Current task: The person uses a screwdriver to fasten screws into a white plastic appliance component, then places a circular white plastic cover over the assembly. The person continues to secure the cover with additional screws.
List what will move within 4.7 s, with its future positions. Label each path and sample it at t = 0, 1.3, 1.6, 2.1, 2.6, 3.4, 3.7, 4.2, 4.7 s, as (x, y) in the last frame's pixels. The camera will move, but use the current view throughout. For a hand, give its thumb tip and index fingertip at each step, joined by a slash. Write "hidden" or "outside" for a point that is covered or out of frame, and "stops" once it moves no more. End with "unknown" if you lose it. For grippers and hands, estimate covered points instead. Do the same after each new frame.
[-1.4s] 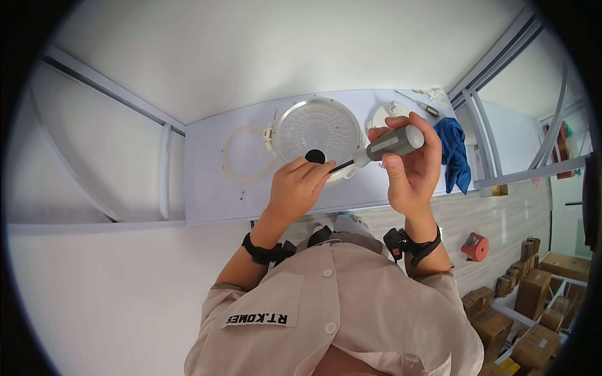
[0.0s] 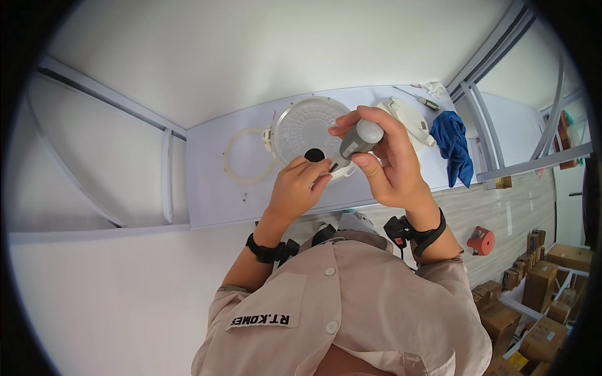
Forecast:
gray-handled screwdriver with black shaft: (356, 144) (345, 142) (346, 138) (351, 138) (347, 153) (348, 149) (345, 145) (347, 146) (336, 149)
right hand: (353, 156)/(351, 109) (341, 150)/(337, 109) (335, 156)/(338, 111) (343, 144)/(343, 103) (338, 167)/(335, 118) (343, 159)/(339, 113) (340, 164)/(337, 116) (341, 157)/(339, 114) (335, 156)/(326, 126)

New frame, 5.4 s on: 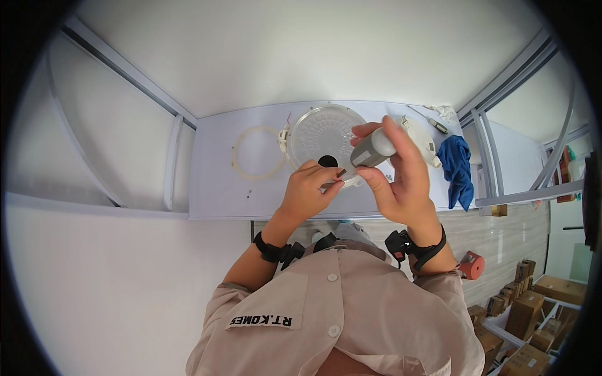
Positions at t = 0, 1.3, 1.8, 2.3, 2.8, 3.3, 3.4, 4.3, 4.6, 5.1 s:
gray-handled screwdriver with black shaft: (367, 153) (363, 157) (367, 156) (373, 141) (344, 180) (360, 167) (362, 166) (394, 172) (399, 159) (387, 158)
left hand: (339, 182)/(339, 174) (300, 148)/(294, 138) (306, 147)/(303, 145) (308, 170)/(305, 167) (312, 174)/(309, 170) (320, 178)/(319, 174) (323, 179)/(322, 175) (329, 179)/(330, 177) stops
right hand: (357, 171)/(371, 114) (355, 165)/(356, 131) (356, 163)/(360, 130) (365, 150)/(364, 118) (336, 189)/(333, 167) (348, 176)/(347, 162) (349, 174)/(348, 160) (377, 165)/(387, 144) (394, 148)/(408, 131) (372, 154)/(389, 138)

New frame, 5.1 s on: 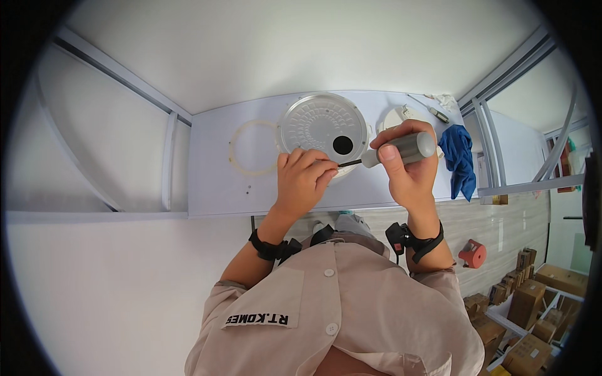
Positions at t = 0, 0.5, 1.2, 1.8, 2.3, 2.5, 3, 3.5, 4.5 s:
gray-handled screwdriver with black shaft: (391, 151) (386, 147) (369, 143) (358, 145) (355, 142) (355, 144) stops
right hand: (376, 148)/(393, 130) (366, 147)/(389, 117) (341, 156)/(376, 87) (346, 161)/(351, 112) (347, 158)/(349, 113) (356, 152)/(351, 112) (341, 163)/(343, 116) (346, 159)/(349, 115) (342, 163)/(346, 118)

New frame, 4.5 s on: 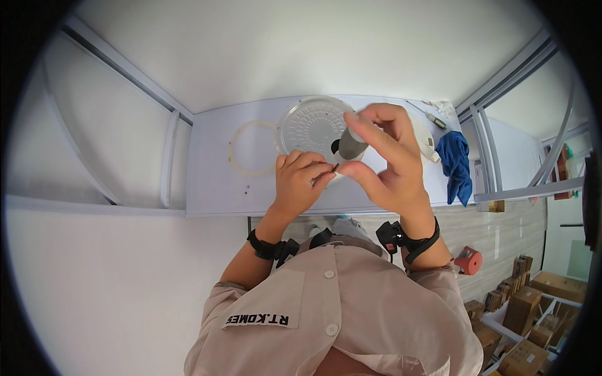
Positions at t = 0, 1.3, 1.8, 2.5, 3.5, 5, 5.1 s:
gray-handled screwdriver with black shaft: (351, 146) (352, 147) (349, 141) (351, 140) (383, 139) (378, 141) (377, 139)
left hand: (332, 174)/(330, 170) (331, 173)/(328, 170) (326, 179)/(322, 174) (329, 178)/(328, 166) (301, 149)/(298, 147) (301, 174)/(301, 165) (301, 174)/(301, 165)
right hand: (341, 161)/(345, 118) (344, 153)/(344, 124) (348, 147)/(341, 115) (334, 154)/(348, 108) (371, 153)/(409, 101) (395, 141)/(418, 97) (394, 139)/(414, 97)

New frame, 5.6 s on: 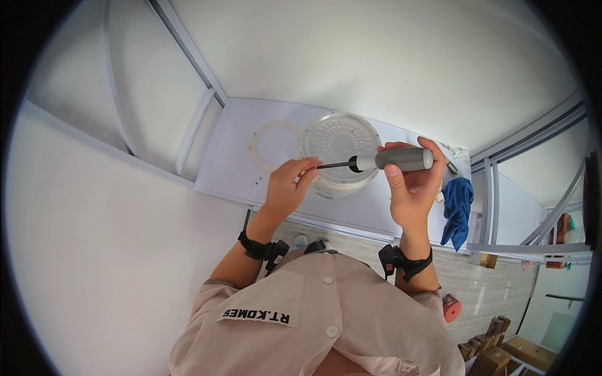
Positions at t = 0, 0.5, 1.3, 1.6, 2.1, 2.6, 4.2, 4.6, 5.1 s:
gray-handled screwdriver with black shaft: (384, 161) (371, 161) (397, 165) (387, 157) (377, 151) (366, 152) (365, 166) (358, 165) (364, 167)
left hand: (317, 172)/(316, 163) (319, 171)/(317, 168) (347, 197)/(344, 189) (334, 194)/(332, 185) (334, 196)/(335, 185) (333, 195)/(335, 184) (334, 202)/(335, 187) stops
right hand: (385, 166)/(417, 136) (365, 171)/(394, 137) (395, 164)/(427, 132) (382, 158)/(415, 124) (364, 151)/(393, 116) (347, 164)/(376, 120) (357, 176)/(362, 137) (344, 186)/(360, 138) (359, 174)/(366, 141)

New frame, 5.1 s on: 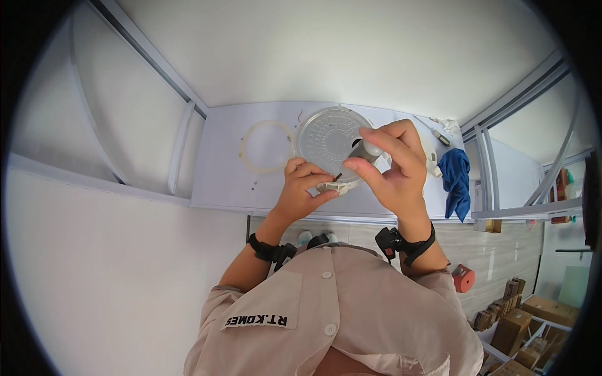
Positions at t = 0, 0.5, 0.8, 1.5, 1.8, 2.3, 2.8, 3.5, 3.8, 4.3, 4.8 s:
gray-handled screwdriver with black shaft: (359, 156) (362, 156) (355, 162) (362, 155) (358, 155) (358, 153) (354, 154) (366, 156) (359, 156) (349, 152) (347, 152)
right hand: (355, 164)/(357, 130) (346, 171)/(367, 121) (343, 181)/(351, 132) (356, 169)/(361, 121) (344, 174)/(351, 127) (352, 168)/(355, 127) (343, 165)/(354, 135) (378, 165)/(399, 157) (373, 162)/(390, 156) (362, 162)/(378, 155) (358, 166)/(372, 147)

